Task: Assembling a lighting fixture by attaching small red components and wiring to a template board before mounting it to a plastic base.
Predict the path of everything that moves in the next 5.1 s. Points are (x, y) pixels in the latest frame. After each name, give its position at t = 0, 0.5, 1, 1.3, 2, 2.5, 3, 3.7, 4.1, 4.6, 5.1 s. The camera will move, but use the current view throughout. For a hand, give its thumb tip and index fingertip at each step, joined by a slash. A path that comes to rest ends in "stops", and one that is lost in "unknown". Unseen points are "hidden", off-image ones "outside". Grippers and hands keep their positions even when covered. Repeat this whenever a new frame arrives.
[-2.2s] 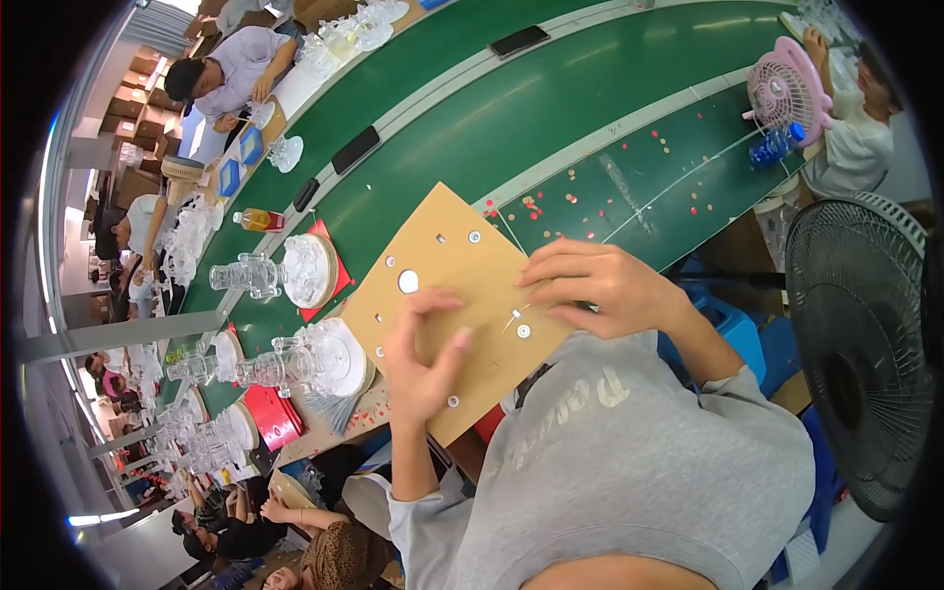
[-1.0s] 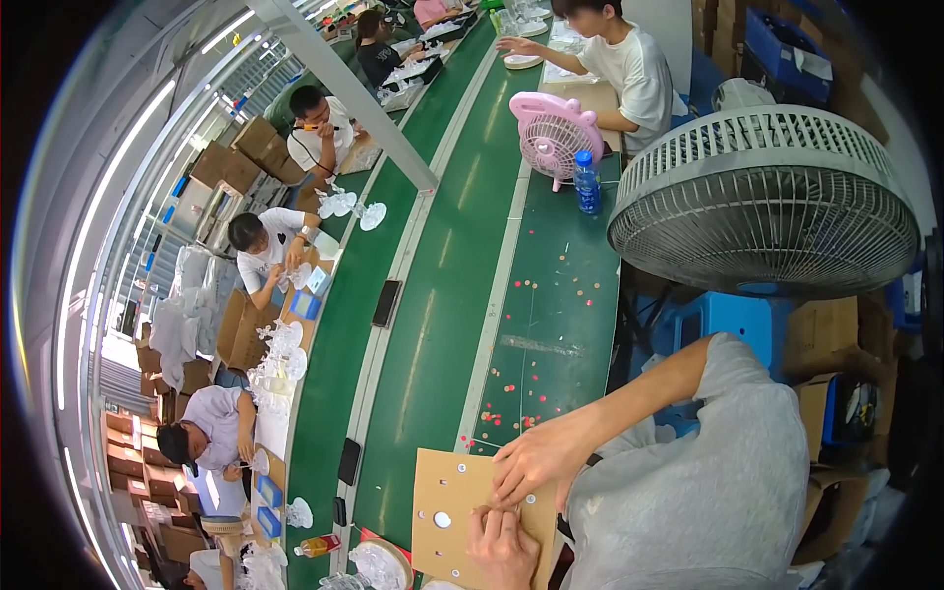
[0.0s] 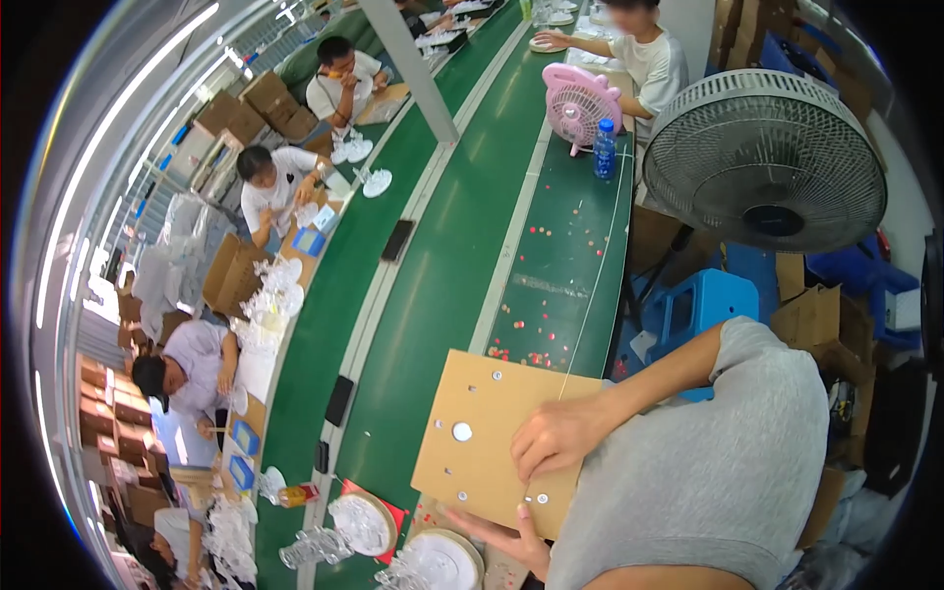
thin white wire: (572, 361) (556, 384) (564, 382) (564, 380) (558, 387) (560, 388) (570, 378) stops
left hand: (523, 504)/(442, 509) (521, 519)/(452, 511) (526, 518)/(454, 511) (535, 519)/(460, 515) (547, 503)/(464, 506) (547, 496)/(464, 496) (549, 495)/(465, 492) (557, 503)/(467, 496) (554, 493)/(484, 485) (536, 504)/(537, 510) (506, 475)/(489, 467)
right hand: (535, 480)/(532, 482) (528, 501)/(525, 505) (543, 494)/(532, 499) (553, 487)/(546, 480) (571, 466)/(545, 479) (578, 467)/(542, 481) (578, 462)/(555, 464) (583, 448)/(553, 459) (576, 459)/(550, 468) (583, 467)/(553, 471) (594, 475)/(552, 480)

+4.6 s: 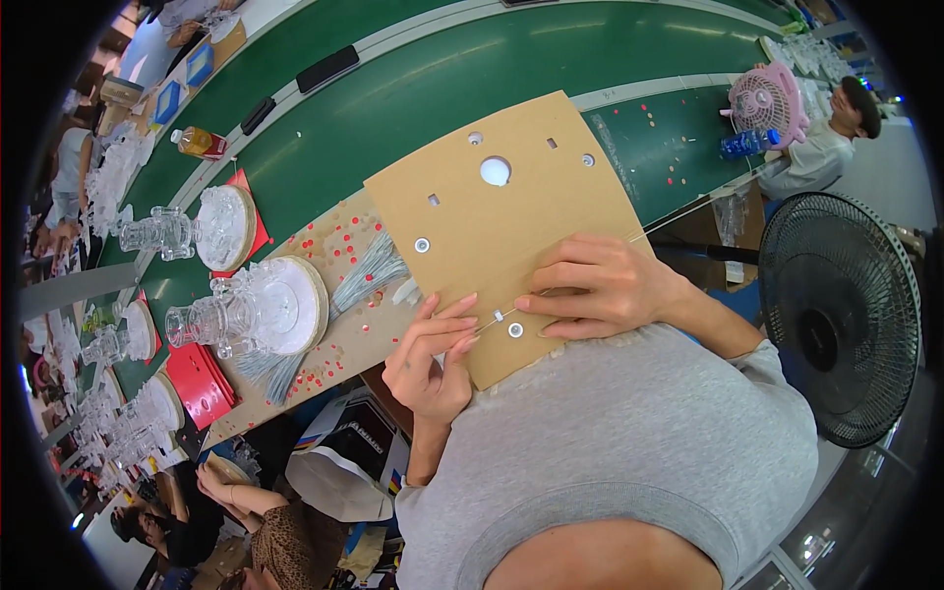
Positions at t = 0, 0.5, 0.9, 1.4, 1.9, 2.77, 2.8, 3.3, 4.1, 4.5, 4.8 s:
crystal lamp on a square red plate with brown backing: (506, 233) (507, 237) (504, 231) (514, 256) (524, 255) stops
thin white wire: (637, 237) (630, 242) (609, 237) (637, 229) (632, 265) (636, 264) (636, 264) (631, 270) (615, 264) (623, 253) (617, 259)
left hand: (470, 325)/(467, 333) (468, 263)/(461, 239) (412, 254)/(368, 198) (545, 292)/(567, 224) (568, 286)/(565, 203) (572, 287)/(555, 194) (572, 287)/(554, 194) (573, 285)/(553, 192) (559, 288)/(544, 197) (558, 282)/(547, 191) (557, 265)/(536, 164)
right hand: (549, 328)/(526, 305) (551, 346)/(516, 313) (688, 199)/(692, 202) (762, 85)/(745, 57) (583, 181)/(572, 172) (589, 191)/(581, 178) (589, 189)/(583, 178) (596, 194)/(581, 177) (575, 189)/(563, 174) (567, 188)/(570, 183) (563, 191)/(565, 183)

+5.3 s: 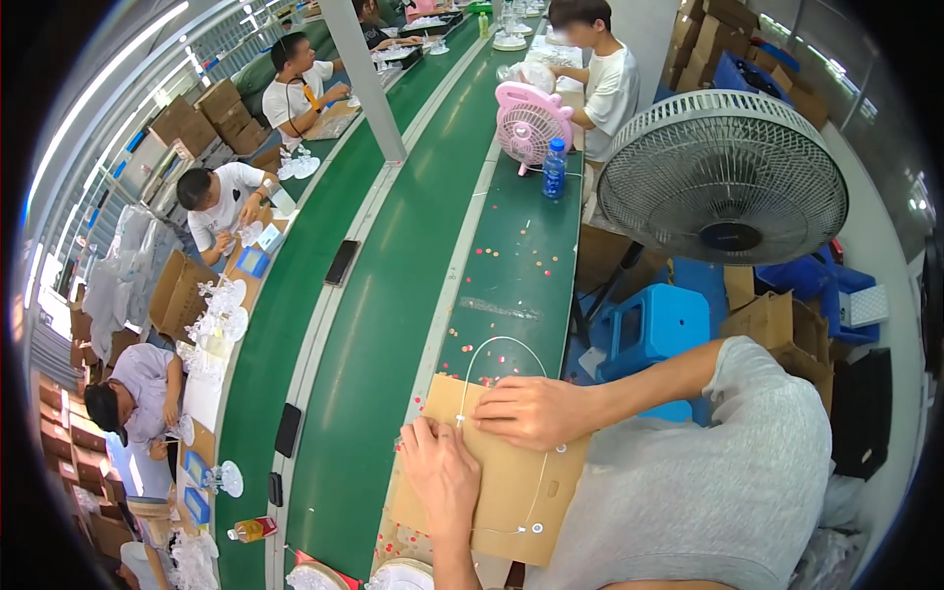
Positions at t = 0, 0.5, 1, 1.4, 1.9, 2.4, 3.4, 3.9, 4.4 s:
thin white wire: (540, 369) (516, 375) (544, 485) (522, 382) (517, 387) (493, 392) (497, 382) (525, 381) (552, 414)
left hand: (455, 433)/(450, 439) (435, 492)/(434, 489) (431, 504)/(436, 511) (428, 504)/(433, 507) (439, 514)/(382, 500) (450, 509)/(386, 499) (446, 504)/(386, 494) (433, 505)/(380, 495) (430, 505)/(378, 492)
right hand: (504, 438)/(488, 427) (507, 432)/(487, 421) (483, 441)/(471, 430) (455, 483)/(451, 483) (447, 487)/(437, 494) (477, 470)/(460, 482) (468, 477)/(449, 479) (459, 479)/(447, 476) (450, 472)/(448, 463)

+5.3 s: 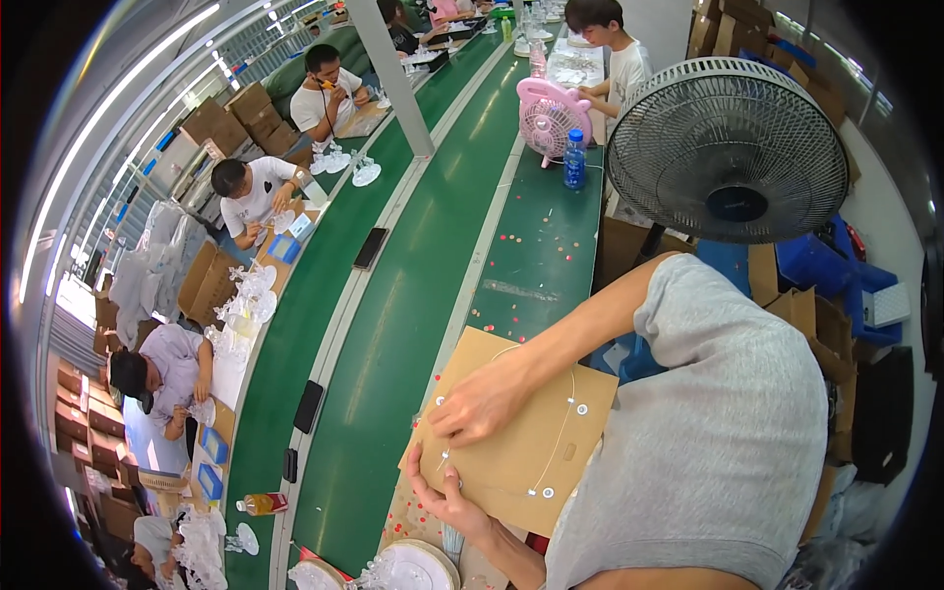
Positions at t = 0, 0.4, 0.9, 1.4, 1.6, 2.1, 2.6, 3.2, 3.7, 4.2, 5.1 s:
crystal lamp on a square red plate with brown backing: (510, 431) (512, 434) (502, 429) (505, 426) (508, 425) (503, 427) (495, 429) (526, 453) (513, 456) stops
thin white wire: (571, 381) (569, 387) (534, 357) (536, 371) (536, 371) (526, 377) (547, 395) (575, 477) stops
left hand: (451, 471)/(417, 446) (447, 470)/(416, 446) (423, 471)/(407, 448) (433, 473)/(429, 467) (418, 469)/(428, 461) (407, 483)/(441, 485) (469, 496)/(438, 476) (463, 467)/(447, 452) (447, 458)/(443, 457) (455, 453)/(447, 448) (456, 456)/(449, 450)
right hand: (465, 434)/(460, 429) (466, 441)/(460, 436) (555, 390)/(541, 357) (555, 403)/(519, 367) (564, 391)/(536, 364) (563, 403)/(529, 377) (476, 457)/(426, 441) (471, 412)/(447, 415) (463, 422)/(452, 428) (468, 430)/(456, 432) (475, 434)/(463, 434)

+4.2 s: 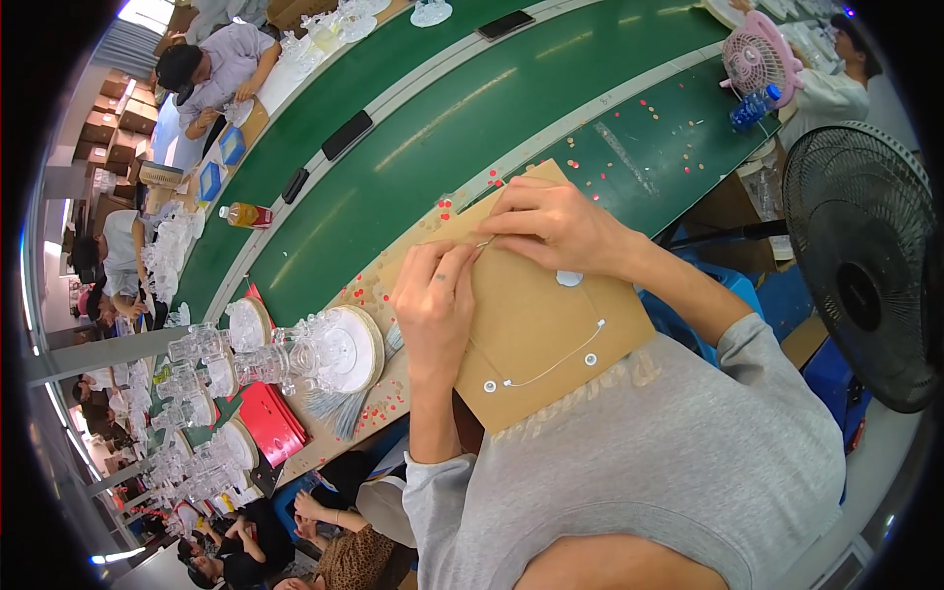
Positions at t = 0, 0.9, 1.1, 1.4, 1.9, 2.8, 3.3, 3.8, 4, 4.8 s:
left hand: (470, 254)/(467, 244) (469, 258)/(467, 248) (465, 256)/(464, 249) (470, 249)/(468, 248) (467, 255)/(464, 251) (473, 254)/(464, 260) (483, 258)/(477, 252) (486, 269)/(481, 255) (484, 259)/(477, 261) (454, 264)/(451, 254)
right hand: (499, 240)/(487, 234) (504, 249)/(492, 241) (495, 251)/(486, 239) (506, 239)/(499, 236) (483, 256)/(492, 248) (484, 246)/(478, 246) (476, 242)/(470, 239) (487, 238)/(483, 235) (490, 232)/(495, 225) (490, 259)/(503, 247)

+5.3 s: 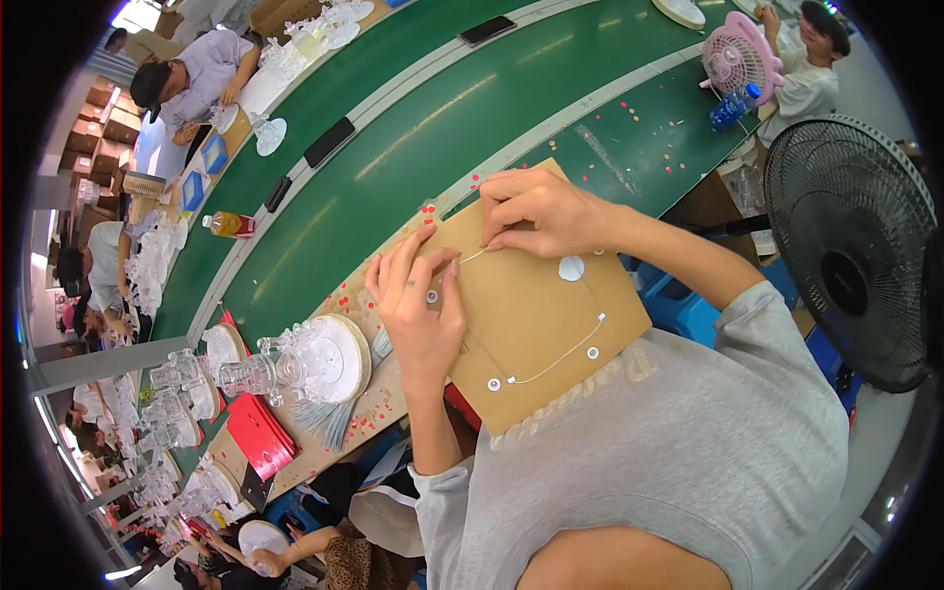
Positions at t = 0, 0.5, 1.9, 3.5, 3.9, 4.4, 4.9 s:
crystal lamp on a square red plate with brown backing: (524, 295) (526, 295) (524, 283) (440, 122) (423, 123) stops
thin white wire: (561, 358) (565, 358) (571, 338) hidden hidden hidden hidden
left hand: (450, 266)/(448, 256) (453, 268)/(453, 257) (465, 252)/(476, 230) (336, 261)/(353, 262) (326, 261)/(348, 252) (384, 291)/(408, 284) (451, 261)/(424, 221)
right hand: (496, 243)/(493, 236) (504, 252)/(493, 239) (566, 169)/(547, 134) (414, 147)/(415, 143) (438, 148)/(449, 185) (509, 184)/(519, 228) (539, 188)/(522, 207)

